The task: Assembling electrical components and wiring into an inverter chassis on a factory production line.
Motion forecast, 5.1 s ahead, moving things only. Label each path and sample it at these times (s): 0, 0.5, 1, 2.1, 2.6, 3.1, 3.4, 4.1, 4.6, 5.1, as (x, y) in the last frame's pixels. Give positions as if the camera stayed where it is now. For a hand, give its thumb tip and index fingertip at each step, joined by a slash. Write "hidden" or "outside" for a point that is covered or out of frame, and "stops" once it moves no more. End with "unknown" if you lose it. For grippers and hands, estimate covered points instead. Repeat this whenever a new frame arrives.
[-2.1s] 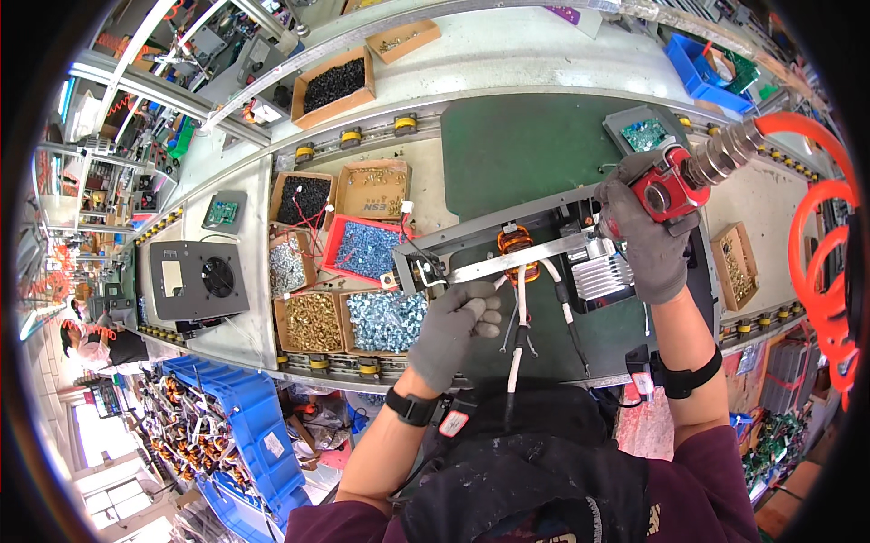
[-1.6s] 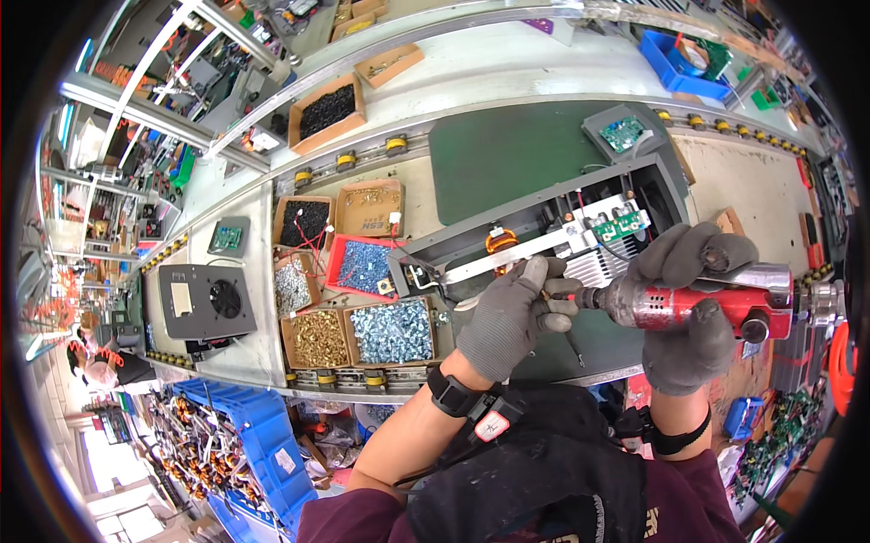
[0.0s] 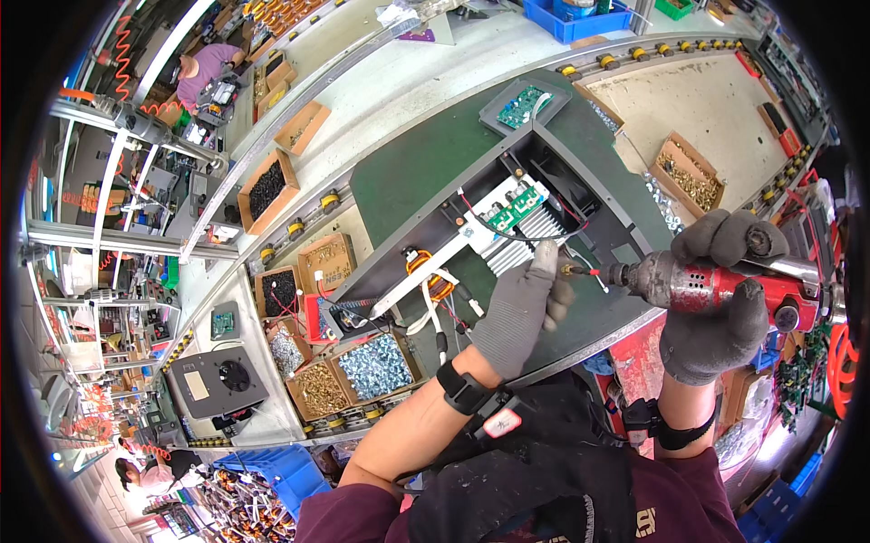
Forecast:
red pneumatic screwdriver: (720, 288) (742, 305) (733, 303) (687, 280) (610, 270) (588, 183) (552, 170) (535, 190) (508, 270) (453, 283)
short white cable with black sleeve and ring lug: (469, 299) (469, 299) (469, 299) (480, 309) (470, 302) (491, 257) (490, 255) (509, 255) (484, 262) (484, 262)
left hand: (557, 249)/(562, 274) (552, 314)/(548, 307) (545, 287)/(541, 283) (497, 332)/(505, 315) (495, 326)/(498, 311) (518, 272)/(491, 277) (509, 263)/(497, 268) (528, 272)/(511, 264) (450, 255)/(475, 258) (439, 263)/(478, 277)
right hand: (757, 302)/(752, 238) (783, 315)/(770, 277) (782, 325)/(775, 277) (736, 258)/(718, 216) (636, 221)/(617, 213) (571, 184)/(571, 139) (539, 176)/(534, 134) (495, 207)/(491, 171) (516, 282)/(523, 189) (445, 309)/(464, 217)

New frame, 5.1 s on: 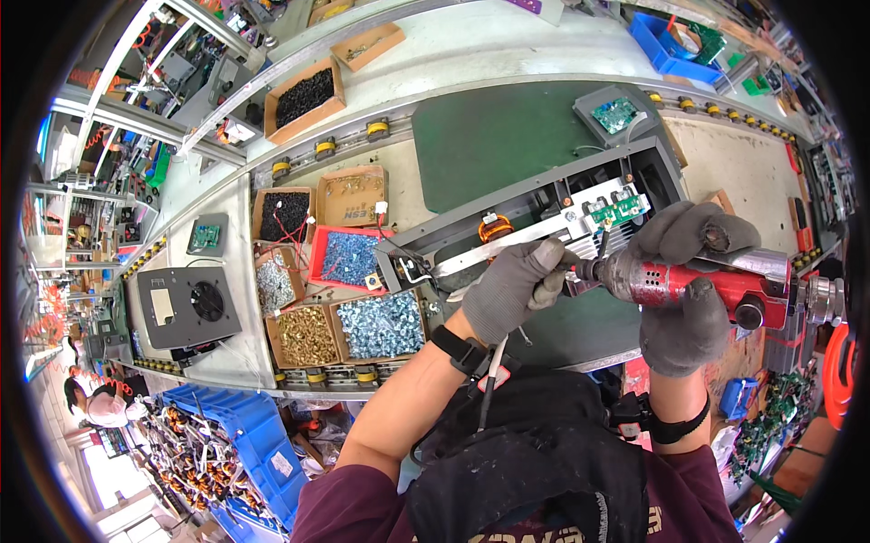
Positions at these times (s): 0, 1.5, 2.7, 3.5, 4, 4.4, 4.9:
red pneumatic screwdriver: (693, 285) (766, 366) (772, 161) (763, 151) (766, 158) (769, 168) (744, 180)
long white cable with black sleeve and ring lug: (495, 364) (577, 325) (562, 187) (576, 200) (563, 163) (592, 198) (594, 249)
left hand: (551, 238)/(573, 265) (562, 323)/(575, 309) (558, 188)/(570, 199) (610, 216)/(599, 190) (583, 142)/(593, 168) (615, 211)/(607, 223) (602, 255)/(599, 234)
right hand: (699, 311)/(709, 227) (807, 365)/(808, 323) (809, 187)/(796, 136) (767, 155)/(749, 111) (809, 172)/(794, 122) (746, 188)/(757, 140) (705, 189)/(718, 159)

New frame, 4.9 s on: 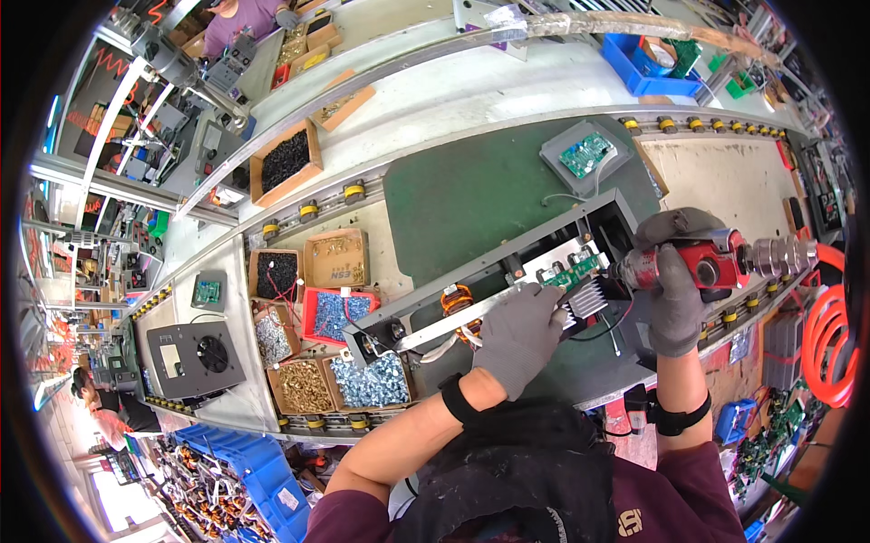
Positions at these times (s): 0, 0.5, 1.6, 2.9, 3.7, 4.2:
red pneumatic screwdriver: (687, 265) (675, 270) (664, 510) hidden hidden hidden
long white cable with black sleeve and ring lug: (555, 310) (564, 312) hidden (503, 350) stops
left hand: (560, 318)/(558, 297) (549, 334)/(563, 304) (617, 234)/(636, 225) outside outside outside
right hand: (658, 254)/(676, 215) (619, 243)/(626, 216) (546, 468)/(551, 423) (462, 535)/(439, 507) (479, 500)/(468, 484) (482, 477)/(468, 435)

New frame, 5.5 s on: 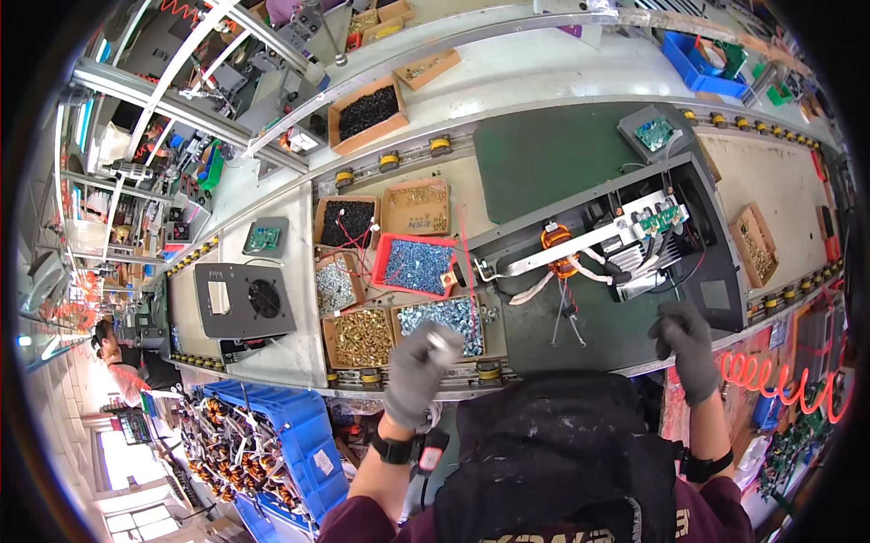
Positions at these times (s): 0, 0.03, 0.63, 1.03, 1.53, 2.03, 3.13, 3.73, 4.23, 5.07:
red pneumatic screwdriver: hidden hidden hidden hidden (778, 399) (812, 336) (760, 348) (657, 331) (676, 320) (716, 310)
thin red lead wire: (466, 251) (466, 251) (466, 251) (466, 251) (466, 251) (466, 251) (466, 251) (466, 251) (466, 251) (521, 316)
left hand: (462, 349)/(459, 343) (477, 371)/(473, 363) (420, 329)/(415, 328) (407, 249)/(406, 250) (440, 214)/(436, 211) (433, 217)/(428, 214) (402, 263)/(409, 255) (485, 315)/(509, 324) (539, 314)/(541, 323) (534, 326)/(526, 321)
right hand: (672, 325)/(667, 313) (665, 333)/(661, 321) (715, 396)/(730, 396) (717, 412)/(722, 410) (780, 387)/(785, 377) (835, 308)/(826, 270) (773, 428)/(798, 291) (573, 382)/(592, 287) (643, 342)/(640, 255) (686, 326)/(686, 250)

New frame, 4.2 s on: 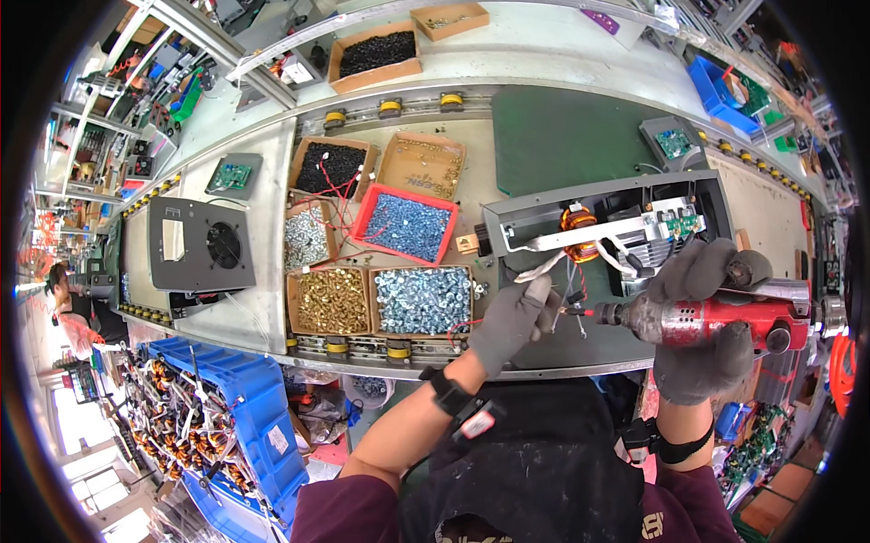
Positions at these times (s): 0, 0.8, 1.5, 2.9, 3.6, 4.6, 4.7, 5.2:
red pneumatic screwdriver: (710, 323) (736, 320) (685, 257) (711, 399) hidden hidden hidden hidden
silver long-shaft pneumatic socket driver: outside outside outside outside outside (788, 142) (751, 187) (672, 224)
thin red lead wire: (567, 282) (547, 298) (557, 287) (538, 270) stops
left hand: (557, 297)/(550, 307) (533, 308)/(526, 302) (547, 299)/(541, 297) (477, 291)/(463, 278) (496, 267)/(475, 266) (516, 277)/(463, 215) (510, 277)/(452, 214) (508, 272)/(473, 214)
right hand: (746, 339)/(731, 255) (757, 329)/(756, 260) (670, 257)/(671, 198) (690, 396)/(706, 376) (686, 247)/(693, 220) unknown

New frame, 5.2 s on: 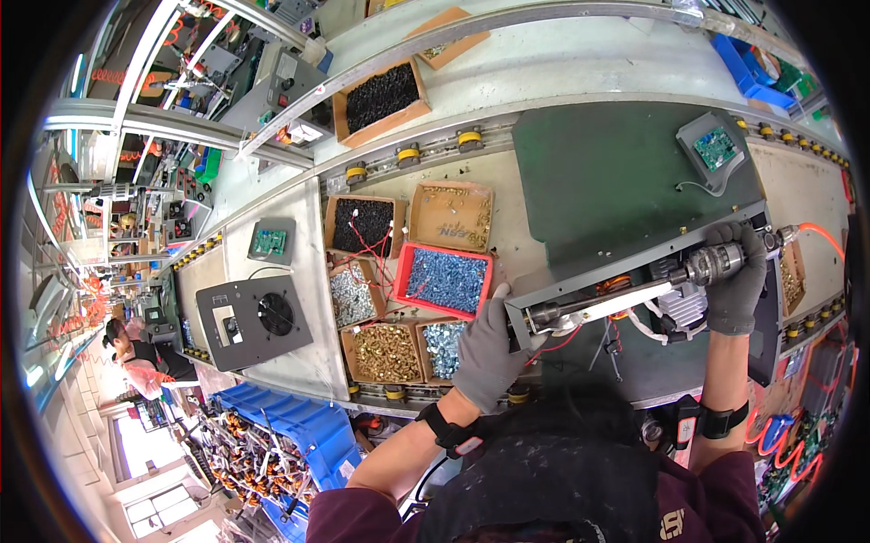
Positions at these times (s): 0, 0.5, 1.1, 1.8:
silver long-shaft pneumatic socket driver: (714, 263) (718, 261) hidden outside
open gray inverter chassis: (646, 292) (646, 293) (674, 288) (693, 268)
left hand: (540, 338)/(501, 285) (534, 336)/(502, 285) (560, 338)/(528, 283) (576, 316)/(549, 277)

